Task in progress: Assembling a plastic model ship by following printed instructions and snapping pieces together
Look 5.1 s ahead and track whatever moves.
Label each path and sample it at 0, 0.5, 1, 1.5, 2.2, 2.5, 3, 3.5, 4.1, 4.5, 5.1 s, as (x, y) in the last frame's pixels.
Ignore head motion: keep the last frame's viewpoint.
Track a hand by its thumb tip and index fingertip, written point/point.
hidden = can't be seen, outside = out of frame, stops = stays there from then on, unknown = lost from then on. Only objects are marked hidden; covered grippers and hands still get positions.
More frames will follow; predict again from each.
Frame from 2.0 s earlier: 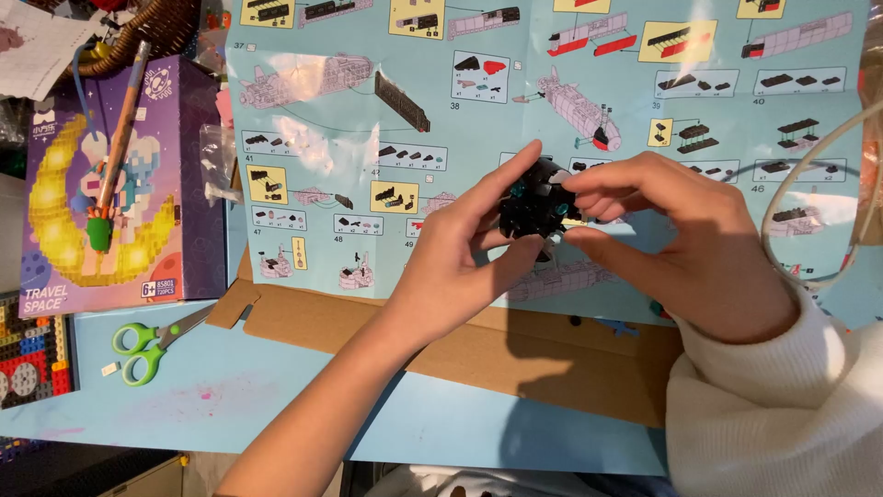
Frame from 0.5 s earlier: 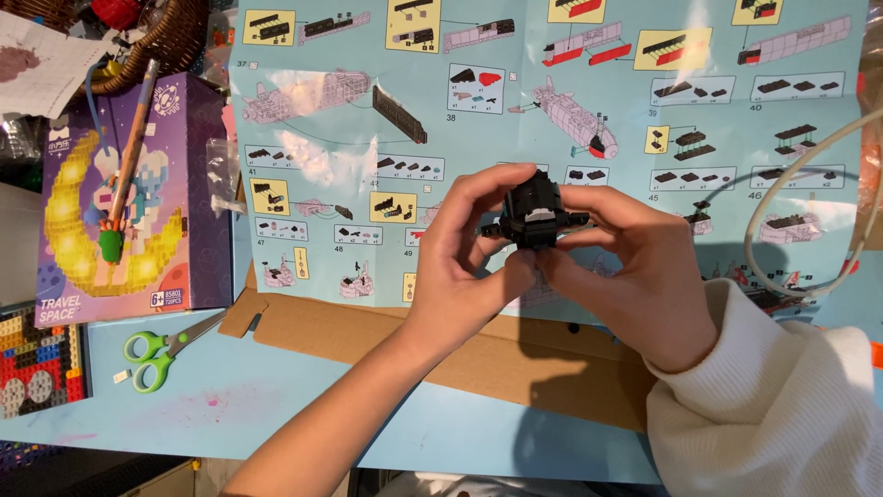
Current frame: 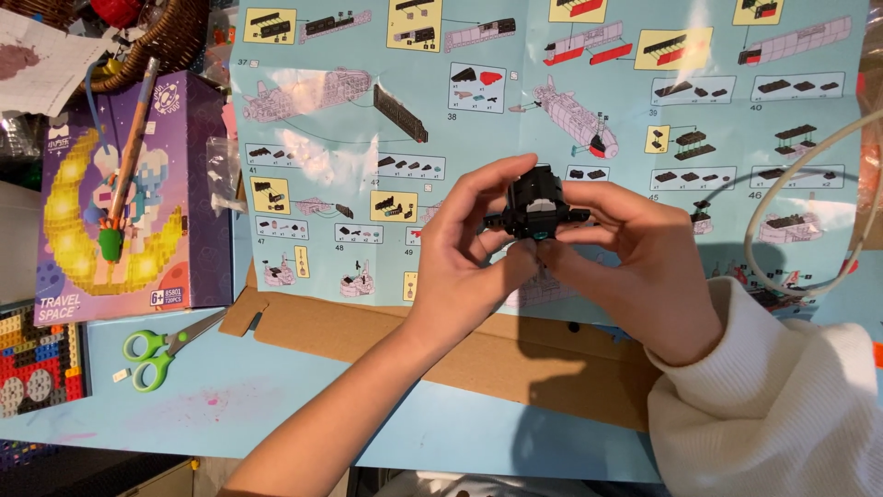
black brick ship superstructure: (535, 207) (528, 196) (529, 192) (523, 184) (535, 196) (526, 210) (521, 215) (515, 221) (533, 249) (538, 250) (506, 192)
left hand: (526, 248)/(528, 168) (503, 219)/(521, 145) (507, 220)/(524, 149) (501, 206)/(513, 156) (505, 203)/(531, 178) (509, 223)/(525, 196) (514, 222)/(522, 196) (524, 237)/(511, 193) (539, 274)/(528, 218) (550, 270)/(530, 240) (508, 215)/(475, 153)
right hand: (540, 249)/(537, 189) (555, 230)/(549, 171) (555, 225)/(545, 176) (549, 227)/(554, 176) (575, 191)/(559, 171) (563, 212)/(546, 188) (562, 220)/(546, 191) (569, 228)/(546, 190) (559, 249)/(546, 215) (565, 245)/(555, 216) (689, 225)/(560, 160)

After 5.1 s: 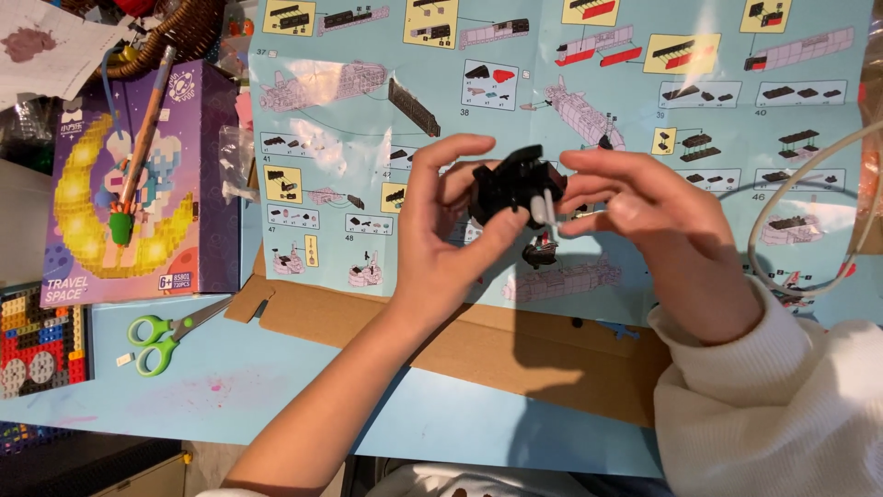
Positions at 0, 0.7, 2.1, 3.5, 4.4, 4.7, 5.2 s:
black brick ship superstructure: (519, 189) (558, 200) (545, 219) (545, 234) (546, 241) (548, 260) (545, 255)
left hand: (520, 212)/(489, 150) (524, 217)/(547, 180) (512, 207)/(516, 218) (507, 233)/(522, 231) (516, 231)/(521, 198) (444, 238)/(463, 192) (269, 182)/(214, 117)
right hand: (700, 223)/(571, 160) (591, 202)/(583, 172) (585, 184)/(546, 196) (563, 243)/(539, 198) (582, 240)/(568, 222) (593, 284)/(586, 233) (694, 239)/(709, 196)

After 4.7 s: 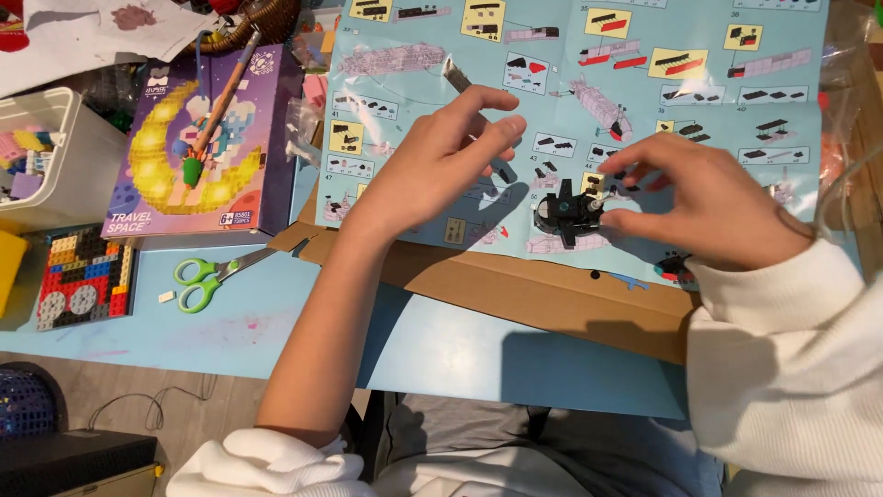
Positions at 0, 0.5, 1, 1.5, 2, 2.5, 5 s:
light blue instruction sheet: (566, 116) (566, 116) (565, 102) (542, 70) (542, 70) (542, 70) (488, 103)
left hand: (513, 124)/(519, 115) (361, 107)/(324, 57) (374, 133)/(339, 88) (424, 132)/(375, 45) (450, 163)/(417, 74) (464, 171)/(441, 89) (361, 145)/(343, 133)
right hand: (611, 219)/(606, 179) (692, 194)/(704, 158) unknown

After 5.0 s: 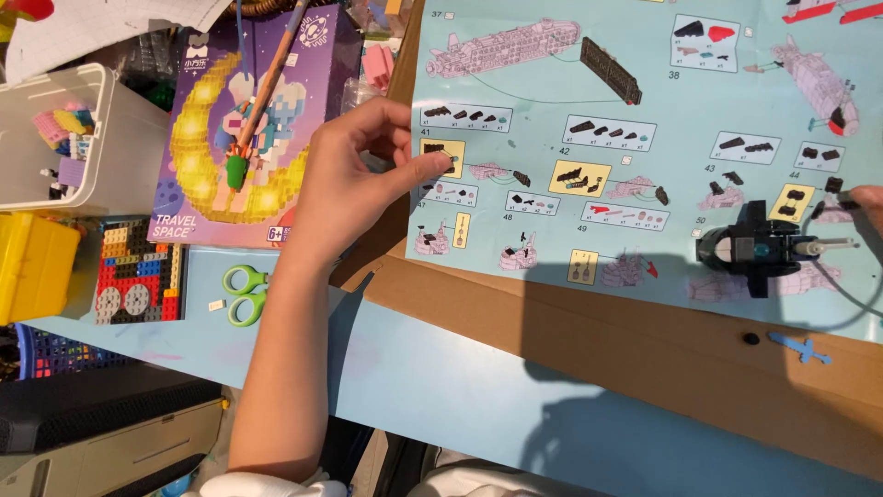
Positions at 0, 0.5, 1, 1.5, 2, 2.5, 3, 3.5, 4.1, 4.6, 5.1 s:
light blue instruction sheet: (676, 124) (687, 130) (705, 134) (738, 129) (726, 127) (729, 136) (740, 138) (748, 143) (766, 143) (723, 121) (714, 95)
left hand: (449, 161)/(427, 146) (451, 156)/(427, 140) (449, 157)/(431, 138) (447, 155)/(420, 142) (448, 137)/(396, 66) (606, 331)/(613, 293) (639, 352)/(651, 301) (644, 346)/(658, 304) (631, 301)/(622, 303) (639, 300)/(643, 230) (636, 188)/(577, 201)

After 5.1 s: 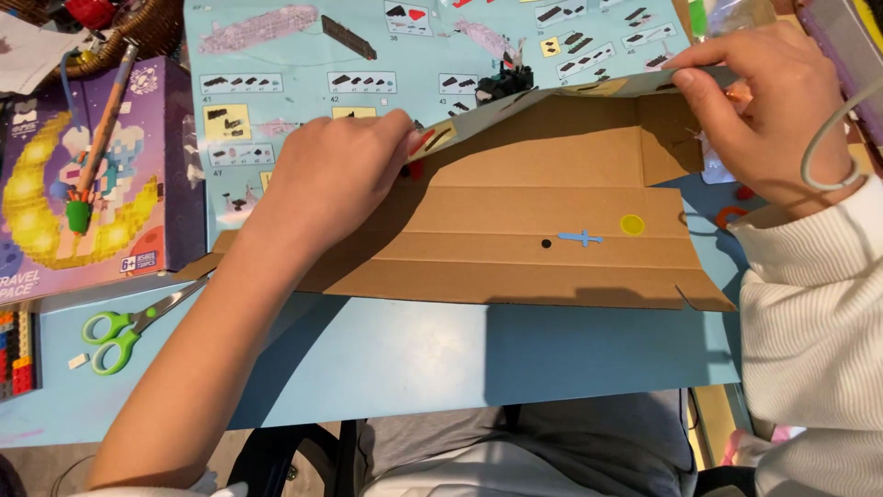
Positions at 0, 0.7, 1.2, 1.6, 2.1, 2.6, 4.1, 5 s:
light blue instruction sheet: (435, 66) (431, 50) (410, 39) (422, 48) (425, 61) (425, 61) (434, 69) (411, 57)
small black and red brick pieces: (413, 170) (398, 168) hidden hidden hidden hidden (441, 208) (441, 208)
left hand: (408, 137)/(373, 156) (389, 124)/(381, 143) (379, 130)/(373, 140) (411, 177)/(410, 166) (398, 229)/(387, 197) (394, 243)/(384, 206) (386, 194)/(373, 211) (361, 223)/(340, 172)
right hand: (683, 72)/(673, 70) (431, 204)/(424, 174) (420, 225)/(405, 182) (442, 246)/(450, 230) (458, 266)/(423, 213) (461, 247)/(425, 212) (537, 198)/(517, 154) (474, 213)/(470, 166)

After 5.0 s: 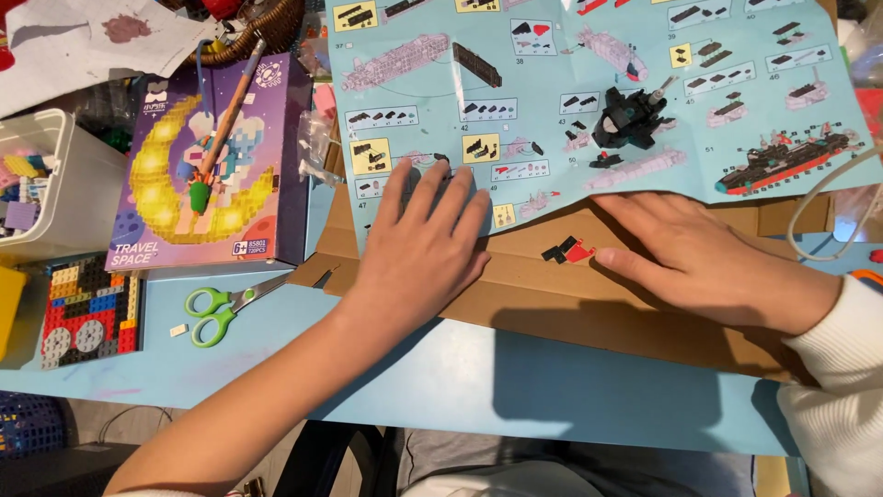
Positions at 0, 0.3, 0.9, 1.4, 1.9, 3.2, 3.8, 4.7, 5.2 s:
light blue instruction sheet: (573, 86) (569, 89) (581, 51) (574, 26) (559, 30) (576, 7) (585, 15) (584, 29) (584, 29)
tiny gray plastic piece: hidden hidden (543, 122) (543, 122) hidden (479, 179) (557, 228) hidden hidden
left hand: (479, 246)/(474, 194) (493, 218)/(490, 190) (451, 118)/(445, 121) (458, 82)/(440, 90) (455, 86)/(444, 86) (449, 171)/(434, 151) (346, 169)/(366, 90) (350, 213)/(366, 191) (550, 209)/(560, 208)
right hand: (603, 253)/(594, 198) (607, 257)/(601, 208) (637, 247)/(612, 192) (686, 388)/(630, 380) (557, 139)/(569, 150) (487, 189)/(495, 192) (566, 237)/(557, 232) (617, 218)/(606, 212) (592, 201)/(568, 187)

